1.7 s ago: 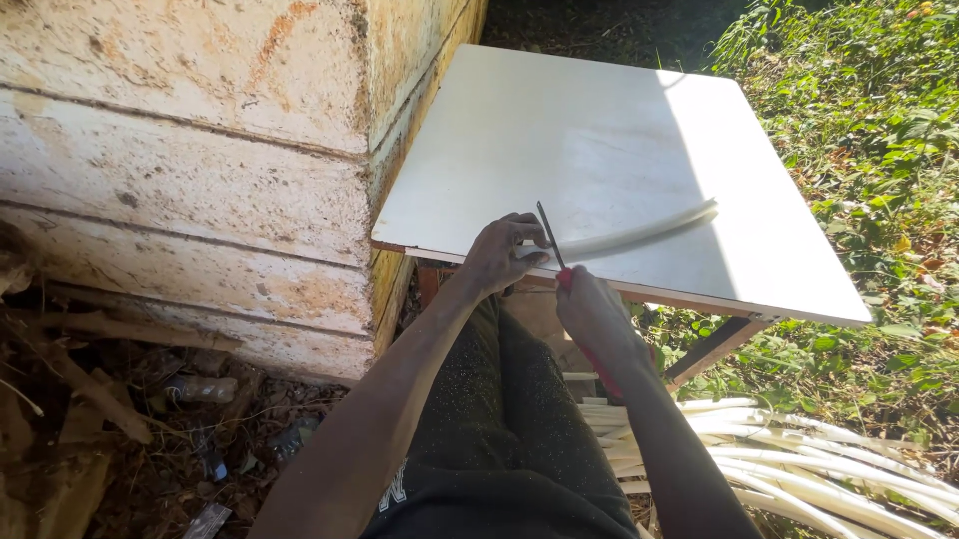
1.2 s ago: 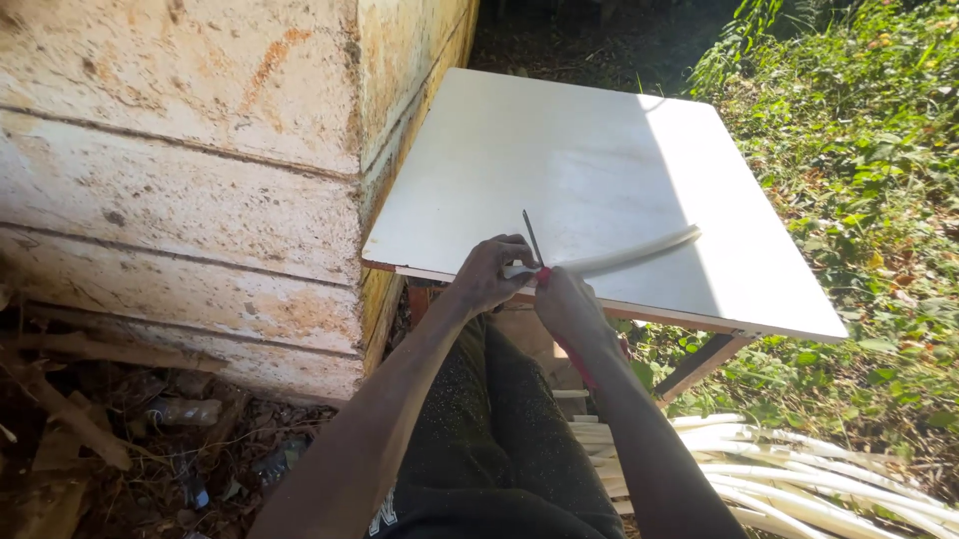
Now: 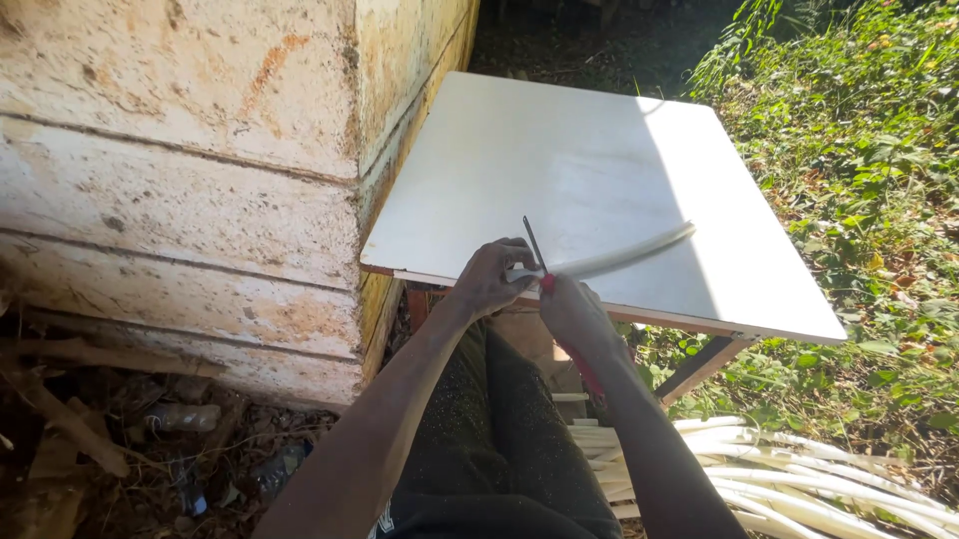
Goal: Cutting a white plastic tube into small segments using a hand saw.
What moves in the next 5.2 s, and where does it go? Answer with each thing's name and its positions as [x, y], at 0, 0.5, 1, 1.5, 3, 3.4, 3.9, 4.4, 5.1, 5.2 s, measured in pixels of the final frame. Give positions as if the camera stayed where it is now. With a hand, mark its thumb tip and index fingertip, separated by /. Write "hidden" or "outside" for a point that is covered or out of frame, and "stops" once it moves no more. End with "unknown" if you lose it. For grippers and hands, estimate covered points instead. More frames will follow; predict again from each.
red-handled hand saw: [547, 283] [557, 298] [568, 324] [572, 328] [581, 330] [586, 332] [584, 306] [554, 305] [555, 278] [550, 292]
curved white plastic tube: [611, 260] [623, 268] [628, 269] [620, 260] [644, 281] [639, 276] [633, 270] [616, 225] [615, 253] [617, 253]
left hand: [538, 275]/[538, 272] [539, 279]/[537, 276] [544, 279]/[544, 275] [537, 282]/[536, 275] [546, 286]/[560, 269] [548, 284]/[557, 273] [554, 284]/[555, 276] [522, 237]/[518, 237] [554, 254]/[540, 259] [543, 246]/[532, 254]
right hand: [539, 297]/[543, 307] [551, 319]/[557, 321] [566, 333]/[570, 347] [570, 338]/[574, 344] [576, 337]/[580, 352] [574, 339]/[573, 355] [575, 311]/[577, 324] [545, 313]/[552, 325] [544, 292]/[546, 300] [546, 303]/[542, 310]

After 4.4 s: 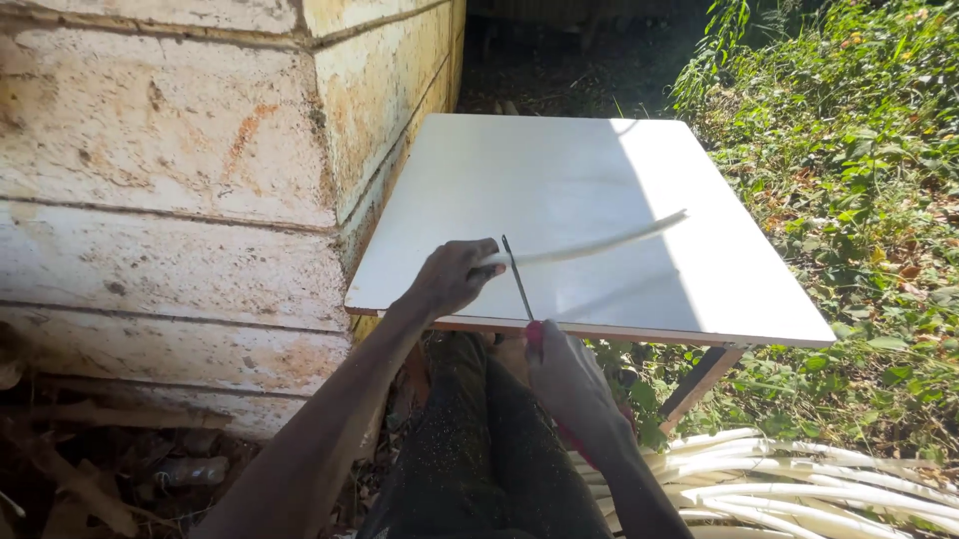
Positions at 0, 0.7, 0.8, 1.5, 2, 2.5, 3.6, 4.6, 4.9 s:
red-handled hand saw: [533, 331] [534, 303] [530, 318] [536, 334] [533, 320] [532, 320] [531, 345] [526, 349] [510, 333]
curved white plastic tube: [589, 247] [590, 274] [591, 274] [568, 257] [582, 272] [586, 277] [571, 238] [572, 256] [629, 269]
left hand: [499, 267]/[496, 266] [530, 280]/[519, 286] [519, 273]/[510, 282] [510, 268]/[506, 286] [501, 284]/[504, 314] [518, 301]/[518, 296] [491, 285]/[487, 283] [502, 275]/[495, 273] [544, 255]/[530, 247]
right hand: [524, 340]/[534, 350] [523, 319]/[528, 326] [526, 330]/[525, 336] [523, 345]/[531, 354] [525, 329]/[533, 326] [527, 331]/[529, 314] [530, 359]/[533, 351] [518, 359]/[518, 359] [502, 340]/[507, 341]

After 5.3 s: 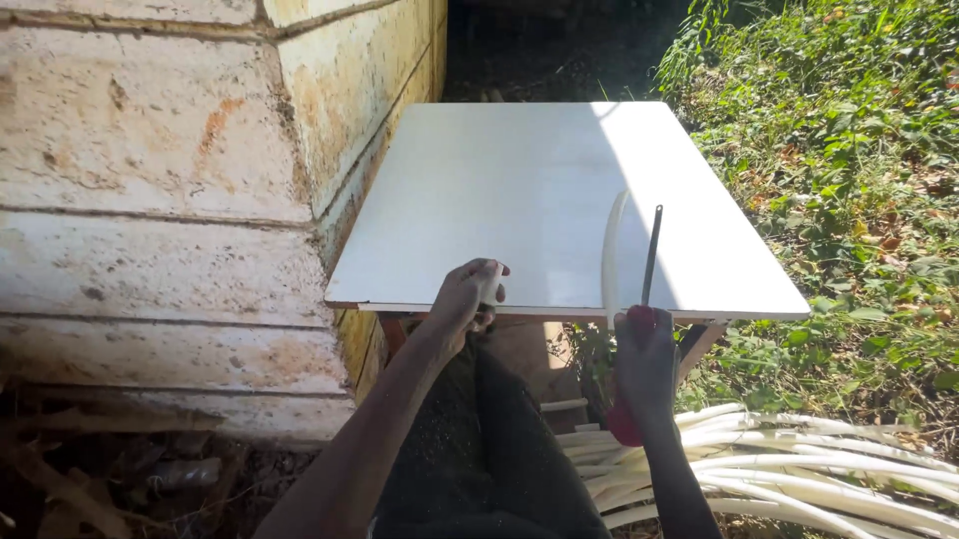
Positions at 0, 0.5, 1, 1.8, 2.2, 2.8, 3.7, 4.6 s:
red-handled hand saw: [641, 317] [643, 345] [618, 378] [580, 427] [585, 411] [573, 326] [534, 253] [541, 254]
curved white plastic tube: [608, 256] [608, 256] [608, 256] [608, 256] [611, 251] [585, 250] [566, 256] [565, 257]
short white tube segment: [489, 287] [494, 325] [730, 354] [631, 313] [593, 273] [513, 268] [476, 263] [470, 264]
left hand: [491, 262]/[509, 272] [512, 286]/[530, 296] [739, 344]/[739, 356] [635, 297]/[643, 302] [610, 277]/[593, 269] [500, 268]/[503, 261] [483, 271]/[480, 253] [485, 265]/[484, 251]
right hand: [617, 316]/[637, 314] [616, 338]/[622, 343] [584, 405]/[569, 407] [572, 419]/[567, 413] [579, 402]/[562, 398] [551, 328]/[547, 334] [534, 273]/[532, 251] [544, 272]/[540, 258]

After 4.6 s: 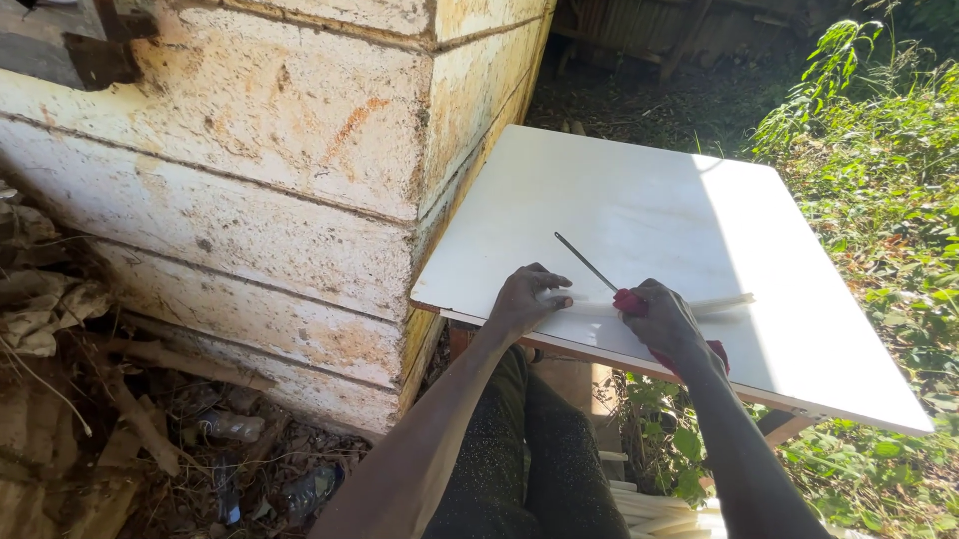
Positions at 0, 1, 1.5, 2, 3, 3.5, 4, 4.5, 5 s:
red-handled hand saw: [626, 299] [638, 313] [598, 330] [594, 332] [599, 334] [593, 325] [603, 347] [613, 360] [604, 333]
curved white plastic tube: [655, 308] [650, 298] [647, 298] [642, 290] [654, 299] [653, 297] [661, 308] [670, 315] [677, 319]
short white tube segment: [554, 295] [562, 298] [559, 300] [568, 299] [568, 310] [567, 306] [570, 309] [577, 312] [578, 312]
left hand: [570, 299]/[571, 284] [569, 307]/[570, 292] [569, 307]/[575, 293] [579, 312]/[578, 300] [578, 317]/[582, 315] [581, 314]/[585, 311] [581, 320]/[588, 315] [588, 326]/[595, 321] [594, 329]/[599, 324]
right hand: [627, 318]/[624, 302] [612, 316]/[620, 333] [592, 338]/[601, 353] [589, 340]/[599, 356] [588, 346]/[604, 358] [587, 337]/[596, 351] [600, 358]/[600, 375] [610, 369]/[613, 388] [592, 348]/[599, 363]

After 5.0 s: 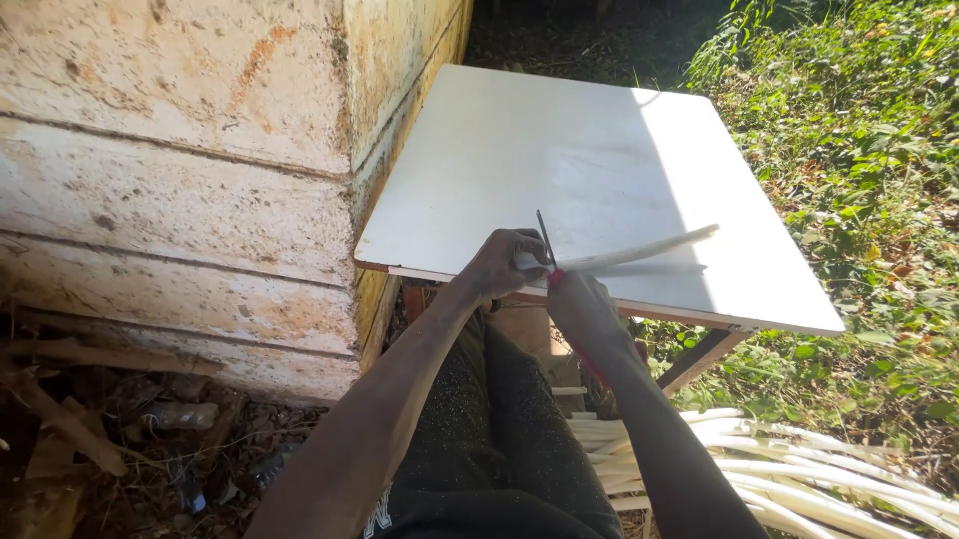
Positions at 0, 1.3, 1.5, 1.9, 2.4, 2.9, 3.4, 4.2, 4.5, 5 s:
red-handled hand saw: [556, 279] [570, 301] [573, 293] [573, 294] [585, 326] [580, 321] [574, 314] [555, 317] [550, 323] [546, 329]
curved white plastic tube: [623, 256] [627, 258] [630, 259] [632, 257] [627, 258] [604, 250] [604, 250] [619, 247] [608, 247] [612, 272]
short white tube segment: [529, 260] [534, 262] [539, 264] [541, 263] [524, 253] [492, 249] hidden hidden hidden hidden
left hand: [546, 275]/[550, 270] [548, 274]/[554, 267] [554, 277]/[560, 271] [558, 278]/[562, 270] [553, 242]/[554, 244] [486, 231]/[497, 219] [483, 218]/[503, 236] [523, 268]/[524, 260] [519, 271]/[518, 260] [519, 274]/[523, 261]
right hand: [545, 295]/[553, 309] [569, 313]/[569, 324] [567, 313]/[567, 323] [569, 312]/[567, 321] [585, 337]/[583, 349] [574, 331]/[577, 339] [570, 324]/[569, 325] [554, 328]/[566, 335] [546, 334]/[558, 341] [539, 334]/[552, 344]

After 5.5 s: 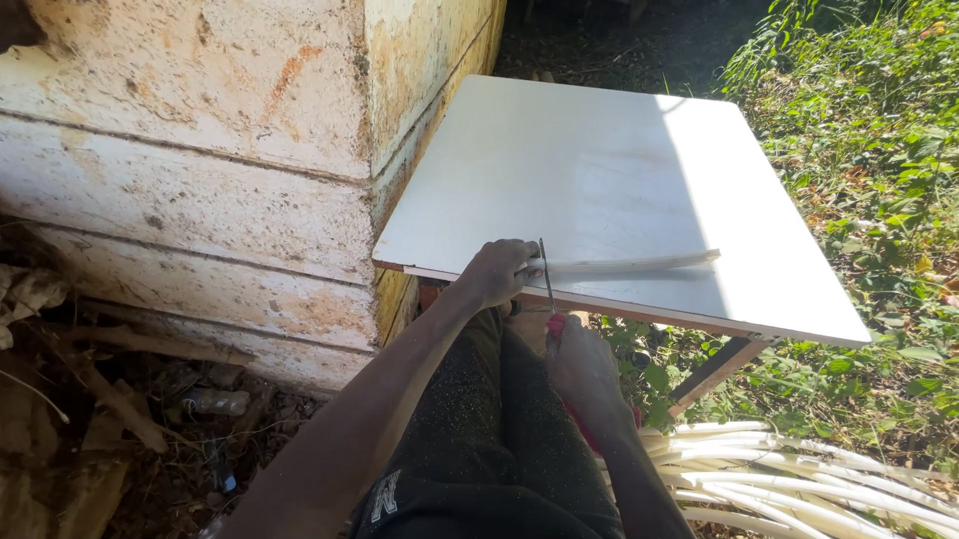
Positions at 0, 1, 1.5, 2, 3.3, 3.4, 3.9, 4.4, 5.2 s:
red-handled hand saw: [556, 323] [557, 300] [555, 305] [554, 305] [552, 288] [546, 285] [548, 291] [554, 281] [563, 292]
curved white plastic tube: [619, 266] [601, 228] [604, 244] [590, 232] [610, 238] [611, 254] [583, 231] [608, 248] [637, 266]
left hand: [534, 271]/[538, 259] [538, 226]/[531, 227] [543, 242]/[533, 241] [517, 235]/[519, 248] [545, 268]/[547, 258] [535, 265]/[536, 254] [521, 243]/[514, 242] [544, 249]/[535, 253] [528, 218]/[513, 233]
right hand: [548, 326]/[562, 341] [549, 303]/[548, 328] [539, 311]/[541, 334] [544, 315]/[553, 326] [541, 304]/[547, 317] [539, 299]/[546, 307] [541, 304]/[545, 313] [552, 294]/[556, 305] [562, 307]/[566, 315]

